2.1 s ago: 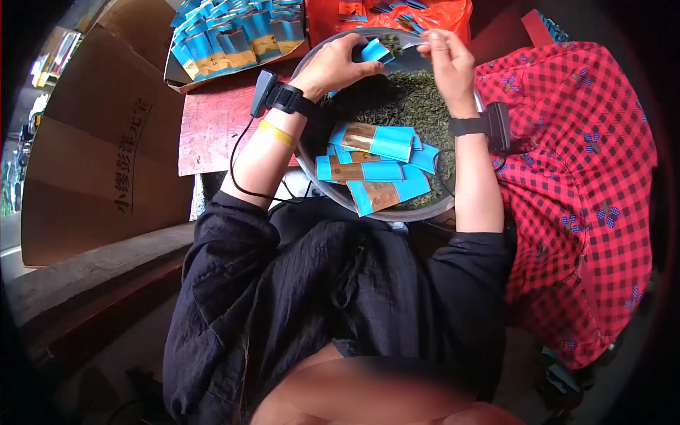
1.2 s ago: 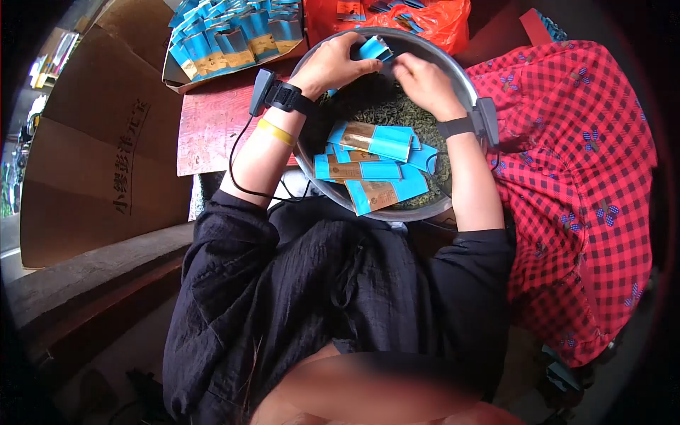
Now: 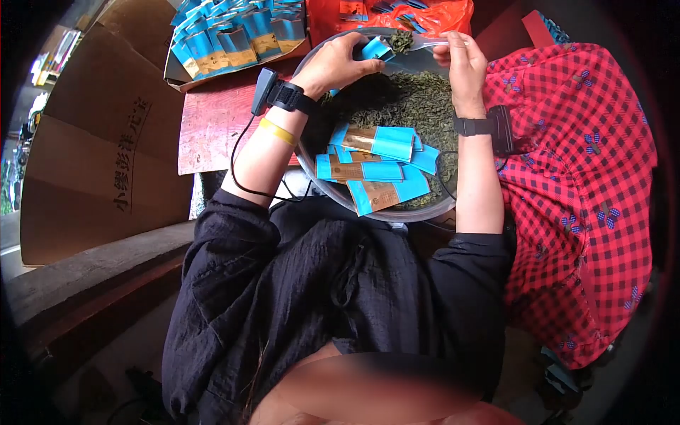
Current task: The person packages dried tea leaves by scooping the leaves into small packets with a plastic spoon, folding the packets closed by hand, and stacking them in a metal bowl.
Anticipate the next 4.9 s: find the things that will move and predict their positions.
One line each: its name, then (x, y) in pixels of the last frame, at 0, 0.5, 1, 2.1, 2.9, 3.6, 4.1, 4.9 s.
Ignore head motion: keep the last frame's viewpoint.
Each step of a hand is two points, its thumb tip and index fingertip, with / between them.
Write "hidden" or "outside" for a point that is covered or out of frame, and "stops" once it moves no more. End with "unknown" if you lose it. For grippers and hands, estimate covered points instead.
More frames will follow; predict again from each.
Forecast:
clear plastic spoon: (418, 44) (398, 49) (406, 67) (392, 87) hidden hidden hidden hidden
blue and gold tea packet: (371, 53) (371, 53) (372, 53) (376, 56) (377, 62) (371, 78) (367, 70) (374, 73)
left hand: (380, 64)/(367, 44) (379, 64)/(367, 43) (379, 63)/(367, 45) (379, 72)/(371, 62) (385, 82)/(383, 69) (383, 61)/(385, 61) (373, 46)/(375, 47) (368, 53)/(359, 34)
right hand: (450, 34)/(438, 35) (408, 46)/(408, 40) (420, 52)/(419, 55) (396, 52)/(394, 43) (384, 69)/(385, 58) (399, 62)/(394, 58) (386, 54)/(384, 47) (387, 53)/(383, 53)

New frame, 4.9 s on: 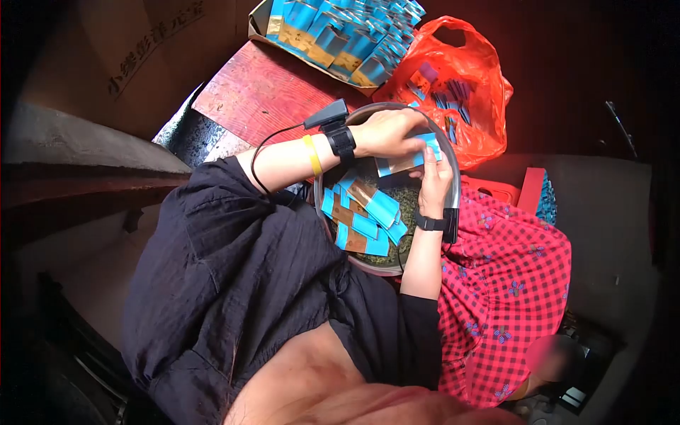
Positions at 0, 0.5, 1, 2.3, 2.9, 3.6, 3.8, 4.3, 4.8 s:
clear plastic spoon: hidden (405, 163) (403, 164) hidden hidden (432, 150) (441, 148) (423, 151) (436, 145)
blue and gold tea packet: (409, 156) (431, 104) (368, 50) hidden hidden hidden hidden hidden hidden
blue and gold tea packet: (370, 199) (370, 199) (370, 199) (415, 137) (408, 142) (407, 141) (407, 142) (403, 147) (404, 141)
left hand: (420, 145)/(424, 125) (421, 107)/(430, 98) (359, 40)/(375, 25) (410, 147)/(423, 134) (421, 159)/(415, 136) (414, 158)/(414, 127) (410, 161)/(413, 129) (404, 168)/(410, 133) (407, 157)/(411, 129)
right hand: (427, 149)/(424, 144) (435, 150)/(430, 143) (422, 154)/(418, 145) (414, 168)/(413, 160) (419, 138)/(417, 130) (453, 142)/(441, 145) (465, 146)/(452, 146) (436, 142)/(428, 145) (455, 147)/(452, 146)

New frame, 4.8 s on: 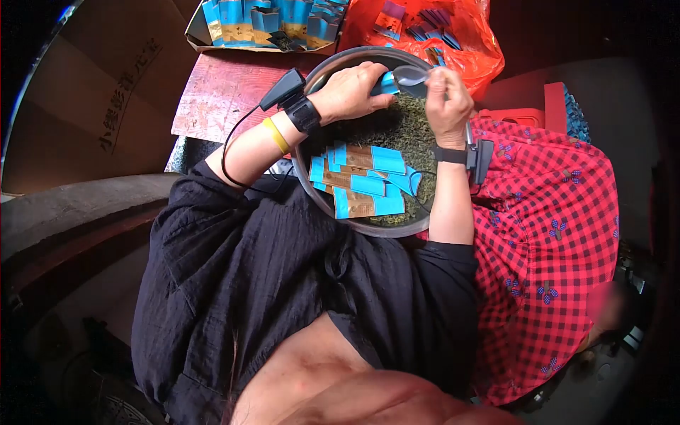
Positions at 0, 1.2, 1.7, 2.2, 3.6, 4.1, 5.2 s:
clear plastic spoon: (414, 76) (408, 81) (408, 86) (421, 79) hidden hidden (392, 99)
blue and gold tea packet: (384, 85) (384, 80) (384, 78) (384, 80) (365, 99) (380, 97) (278, 20)
left hand: (390, 101)/(384, 70) (389, 97)/(385, 59) (390, 94)/(386, 58) (390, 95)/(385, 59) (399, 96)/(399, 75) (394, 109)/(394, 105) (261, 43)/(271, 33)
right hand: (436, 72)/(434, 73) (421, 71)/(417, 73) (416, 75)/(419, 77) (446, 70)/(437, 74) (379, 104)/(387, 97) (383, 110)/(379, 104) (418, 70)/(415, 59)

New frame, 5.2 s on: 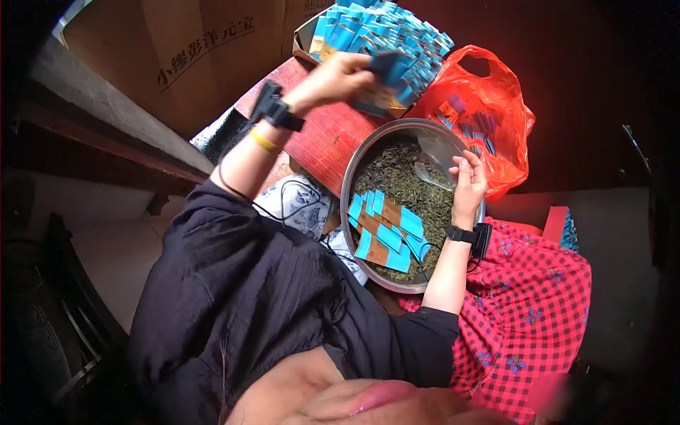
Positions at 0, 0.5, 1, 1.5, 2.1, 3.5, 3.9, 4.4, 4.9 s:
blue and gold tea packet: (398, 216) (398, 216) (398, 216) (400, 220) (413, 162) (425, 176) (432, 171) (433, 172) (437, 169)
left hand: (369, 79)/(379, 77) (382, 67)/(386, 63) (370, 84)/(371, 81) (398, 226)/(404, 214) (416, 156)/(416, 156) (405, 185)/(415, 163) (409, 186)/(410, 165) (404, 182)/(408, 166) (405, 180)/(405, 164)
right hand: (464, 160)/(464, 151) (464, 156)/(463, 148) (450, 156)/(448, 149) (432, 171)/(430, 166) (423, 177)/(427, 174) (418, 172)/(416, 173) (426, 171)/(423, 167) (431, 164)/(427, 162) (435, 185)/(441, 176)

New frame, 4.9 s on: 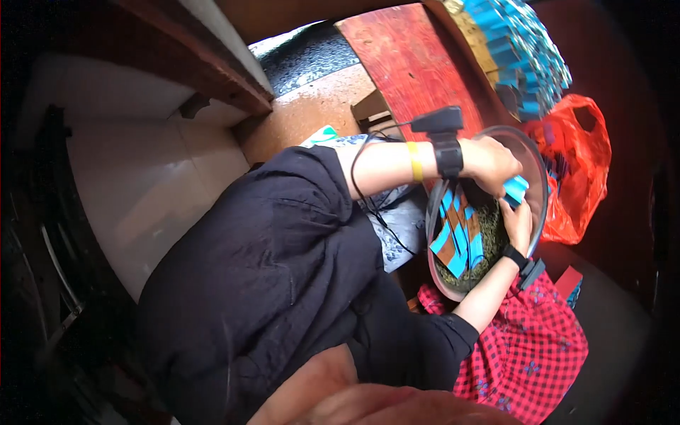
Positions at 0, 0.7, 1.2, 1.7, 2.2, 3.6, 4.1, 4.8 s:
blue and gold tea packet: (514, 190) (507, 184) (509, 184) (512, 181) (512, 177) (512, 182) (513, 180) (514, 174)
left hand: (498, 194)/(502, 178) (499, 192)/(515, 170) (503, 194)/(518, 172) (505, 193)/(522, 171) (502, 188)/(519, 166) (503, 191)/(519, 172) (505, 194)/(523, 171) (507, 191)/(522, 167)
right hand: (503, 202)/(511, 196) (529, 183)/(524, 178) (519, 180)/(510, 181) (558, 204)/(546, 198) (563, 214)/(558, 208) (563, 211)/(553, 204) (545, 198)/(540, 196) (523, 184)/(514, 182)

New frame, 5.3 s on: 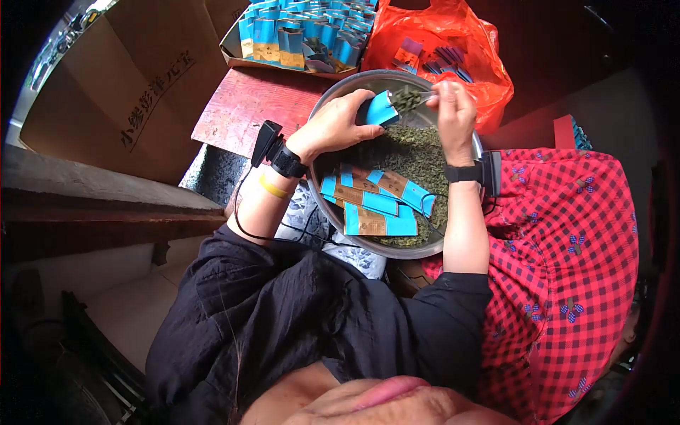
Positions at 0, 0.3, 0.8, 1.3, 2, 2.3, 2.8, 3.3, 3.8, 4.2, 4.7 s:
clear plastic spoon: (418, 99) (405, 103) (431, 106) hidden hidden hidden hidden hidden hidden hidden (397, 123)
blue and gold tea packet: (377, 110) (378, 111) (380, 113) (379, 112) (374, 131) (372, 132) (377, 124) (376, 126) (367, 132) (370, 131) (289, 59)
left hand: (379, 130)/(373, 96) (379, 132)/(373, 97) (378, 133)/(375, 99) (378, 131)/(374, 99) (374, 124)/(376, 117) (373, 116)/(374, 113) (373, 113)/(381, 107) (377, 110)/(382, 108) (375, 108)/(380, 107) (374, 103)/(378, 101) (274, 56)/(275, 45)
right hand: (445, 84)/(433, 89) (418, 94)/(418, 93) (457, 85)/(449, 93) (390, 117)/(393, 112) (381, 134)/(383, 126) (387, 124)/(393, 119) (391, 109)/(402, 82) (385, 111)/(392, 104) (380, 114)/(385, 114) (391, 105)/(395, 106) (403, 92)/(397, 91)

